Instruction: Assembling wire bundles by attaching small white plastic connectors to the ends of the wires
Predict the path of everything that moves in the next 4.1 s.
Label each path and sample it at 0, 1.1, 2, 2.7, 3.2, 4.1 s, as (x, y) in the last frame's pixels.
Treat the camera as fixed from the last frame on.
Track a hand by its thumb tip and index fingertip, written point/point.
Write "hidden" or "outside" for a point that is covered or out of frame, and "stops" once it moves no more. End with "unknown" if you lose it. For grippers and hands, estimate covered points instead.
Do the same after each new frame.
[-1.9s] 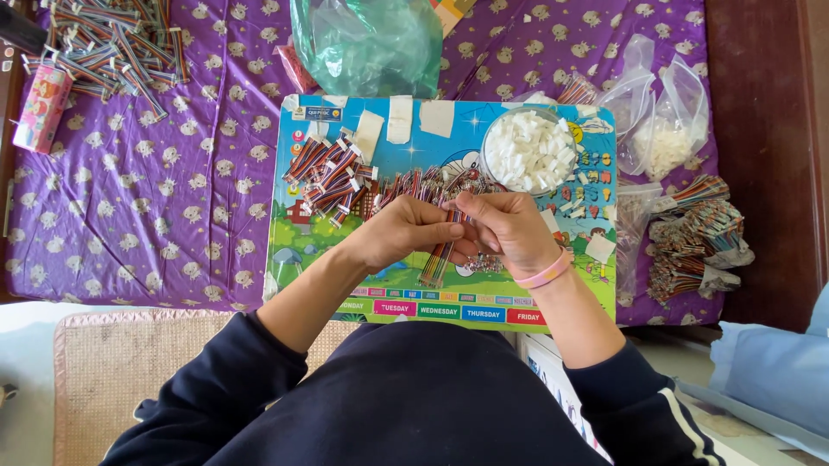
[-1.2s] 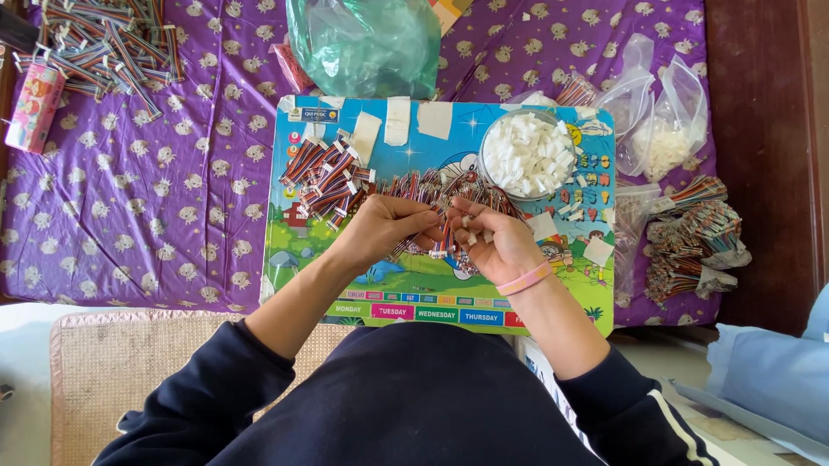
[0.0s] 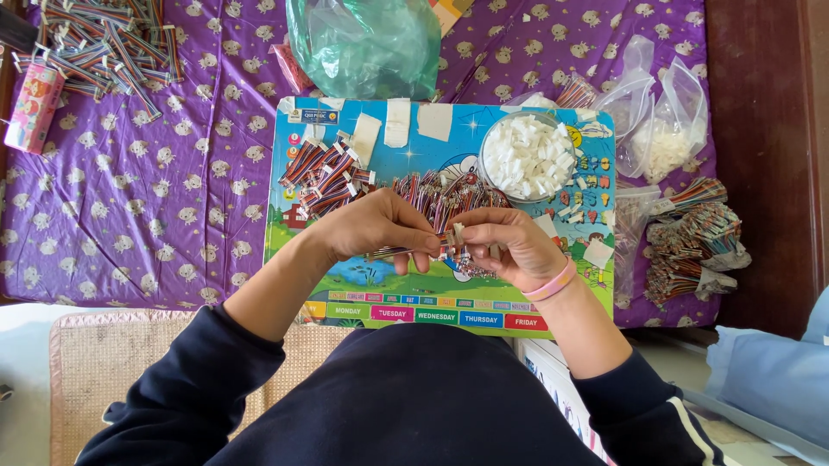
multicolored wire bundle: (407, 249) (401, 251) (412, 250) (423, 230) (422, 223) (438, 211)
small white plastic connector: (459, 233) (451, 238) (446, 245) (450, 229) (448, 226) (457, 210)
left hand: (436, 249)/(440, 251) (435, 253)/(438, 258) (434, 252)/(439, 262) (427, 232)/(435, 247) (433, 224)/(427, 239) (440, 221)/(428, 224)
right hand: (464, 233)/(454, 223) (462, 240)/(449, 227) (447, 251)/(445, 239) (448, 235)/(448, 223) (446, 232)/(446, 222) (457, 219)/(457, 211)

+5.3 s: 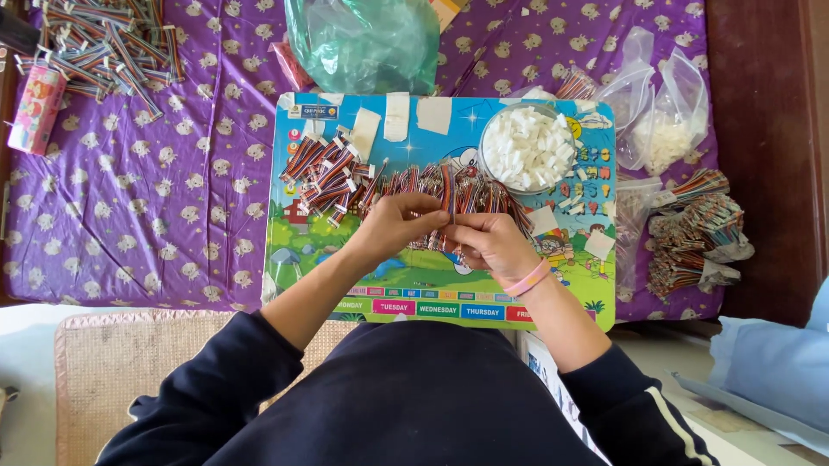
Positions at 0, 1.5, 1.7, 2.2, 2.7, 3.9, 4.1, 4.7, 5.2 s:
multicolored wire bundle: (449, 197) (426, 227) (427, 229) (416, 228) (413, 221) (413, 218) (414, 220) (415, 225) (412, 231)
left hand: (447, 217)/(442, 205) (451, 213)/(460, 214) (452, 218)/(460, 217) (447, 220)/(453, 224) (445, 217)/(449, 222) (445, 217)/(451, 221) (446, 218)/(451, 224) (444, 223)/(448, 230) (446, 231)/(449, 236)
right hand: (445, 228)/(437, 228) (466, 219)/(456, 200) (463, 218)/(456, 202) (473, 214)/(461, 205) (473, 212)/(462, 201) (474, 212)/(464, 201) (474, 215)/(465, 203) (474, 222)/(463, 211) (473, 226)/(462, 215)

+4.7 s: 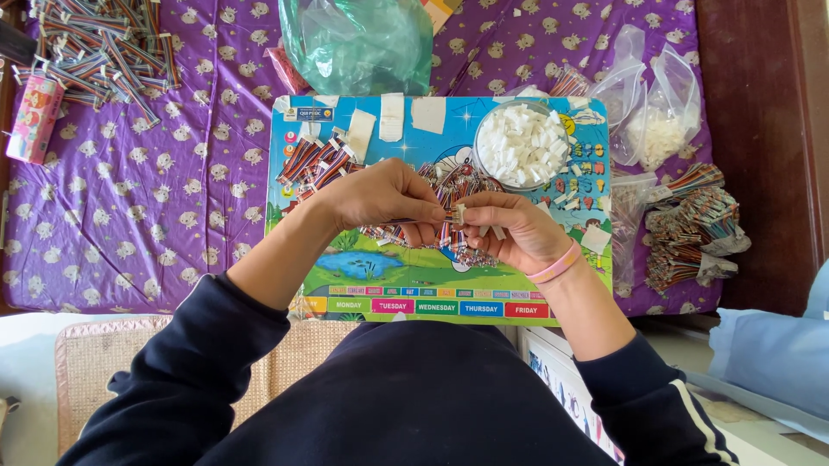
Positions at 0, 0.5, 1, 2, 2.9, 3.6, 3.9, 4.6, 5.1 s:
multicolored wire bundle: (412, 220) (409, 227) (411, 232) (414, 231) (418, 225) (417, 222) (421, 216) (434, 198) (408, 192)
small white plastic connector: (460, 214) (460, 216) (459, 219) (453, 214) (452, 209) (454, 205) (448, 210) (452, 198) (425, 184)
left hand: (441, 217)/(444, 225) (442, 224)/(446, 230) (442, 225)/(445, 240) (442, 221)/(445, 231) (443, 214)/(439, 222) (437, 208)/(442, 222) (437, 215)/(441, 230) (441, 200)/(437, 212) (416, 203)/(415, 201)
right hand: (470, 217)/(460, 206) (469, 221)/(458, 209) (469, 223)/(459, 213) (462, 219)/(456, 212) (452, 216)/(451, 207) (454, 212)/(452, 204) (448, 217)/(448, 210) (448, 206)/(449, 200) (493, 179)/(483, 178)

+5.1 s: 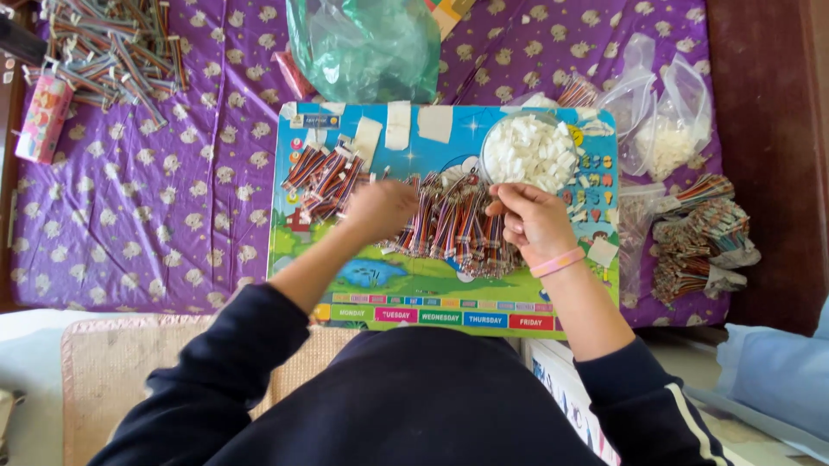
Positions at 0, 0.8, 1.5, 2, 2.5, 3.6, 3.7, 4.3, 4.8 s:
multicolored wire bundle: (413, 203) (373, 193) (373, 193) (373, 193) (373, 193) hidden hidden hidden hidden
multicolored wire bundle: hidden (463, 210) (446, 236) (431, 234) (423, 235) (422, 241) (422, 241) (411, 242) (409, 242)
small white plastic connector: (430, 194) (385, 170) (385, 170) (385, 170) (385, 170) hidden hidden hidden hidden
left hand: (421, 210)/(420, 208) (448, 230)/(441, 229) (461, 204)/(469, 220) (457, 210)/(462, 217) (450, 220)/(458, 223) (450, 233)/(459, 236) (451, 232)/(459, 234) (443, 241)/(447, 243) (442, 239)/(447, 244)
right hand: (499, 189)/(489, 187) (451, 237)/(447, 241) (480, 204)/(473, 220) (466, 186)/(453, 191) (472, 228)/(459, 199) (459, 224)/(453, 220) (462, 227)/(452, 218) (468, 232)/(457, 217) (468, 231)/(457, 216)

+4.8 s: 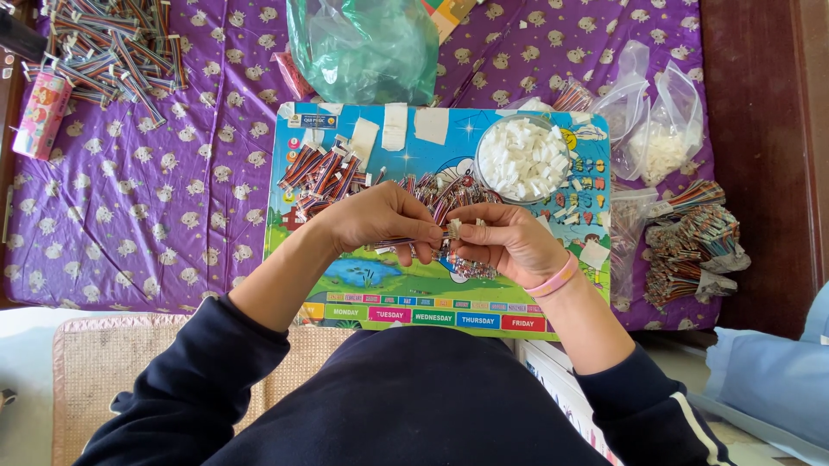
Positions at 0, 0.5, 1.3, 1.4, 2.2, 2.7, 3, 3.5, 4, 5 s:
multicolored wire bundle: (405, 241) (405, 239) (405, 240) (404, 240) (411, 240) (424, 230) (423, 230) (430, 225) (442, 207) (363, 201)
small white plastic connector: (455, 229) (456, 227) (453, 225) (451, 226) (451, 234) (457, 215) (455, 213) (451, 223) (464, 207) (384, 181)
left hand: (438, 238)/(443, 243) (438, 234)/(442, 241) (439, 235)/(442, 242) (435, 235)/(441, 241) (437, 237)/(441, 240) (452, 218)/(456, 237) (442, 219)/(447, 233) (439, 220)/(442, 234) (446, 213)/(435, 214) (440, 242)/(430, 254)
right hand: (464, 231)/(453, 216) (463, 231)/(454, 216) (462, 230)/(453, 215) (460, 231)/(452, 216) (457, 238)/(454, 229) (460, 224)/(458, 214) (456, 221)/(455, 212) (448, 230)/(448, 222) (463, 214)/(461, 207) (458, 249)/(461, 256)

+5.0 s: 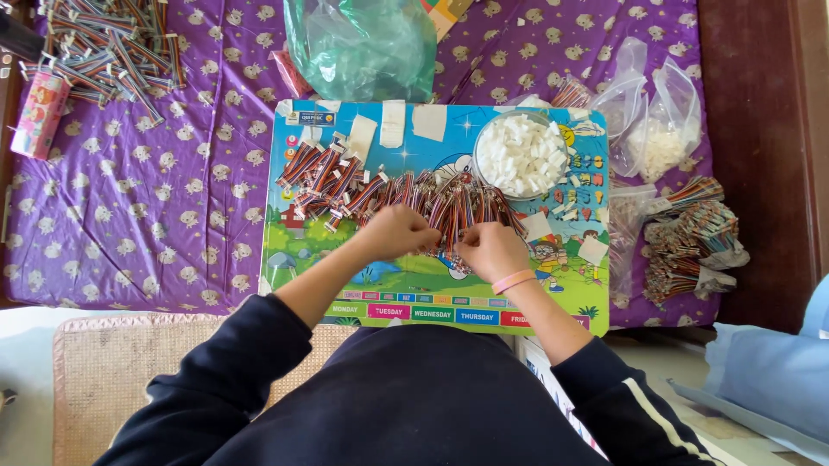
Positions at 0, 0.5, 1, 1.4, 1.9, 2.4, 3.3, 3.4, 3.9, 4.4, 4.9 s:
multicolored wire bundle: hidden (455, 221) (450, 195) (443, 199) (436, 240) (432, 229) (415, 236) (413, 238) (417, 249) (405, 243) (404, 246)
left hand: (439, 238)/(430, 250) (451, 252)/(446, 263) (465, 212)/(471, 219) (451, 178)/(464, 190) (463, 219)/(465, 224) (462, 206)/(467, 215) (443, 222)/(450, 226) (442, 224)/(449, 229) (452, 246)/(458, 247) (442, 238)/(444, 241) (442, 251)/(445, 249)
right hand: (458, 245)/(461, 251) (451, 242)/(458, 265) (455, 229)/(455, 231) (444, 231)/(451, 234) (450, 197)/(447, 203) (456, 184)/(454, 189) (447, 225)/(443, 211) (451, 227)/(443, 215) (457, 230)/(447, 220) stops

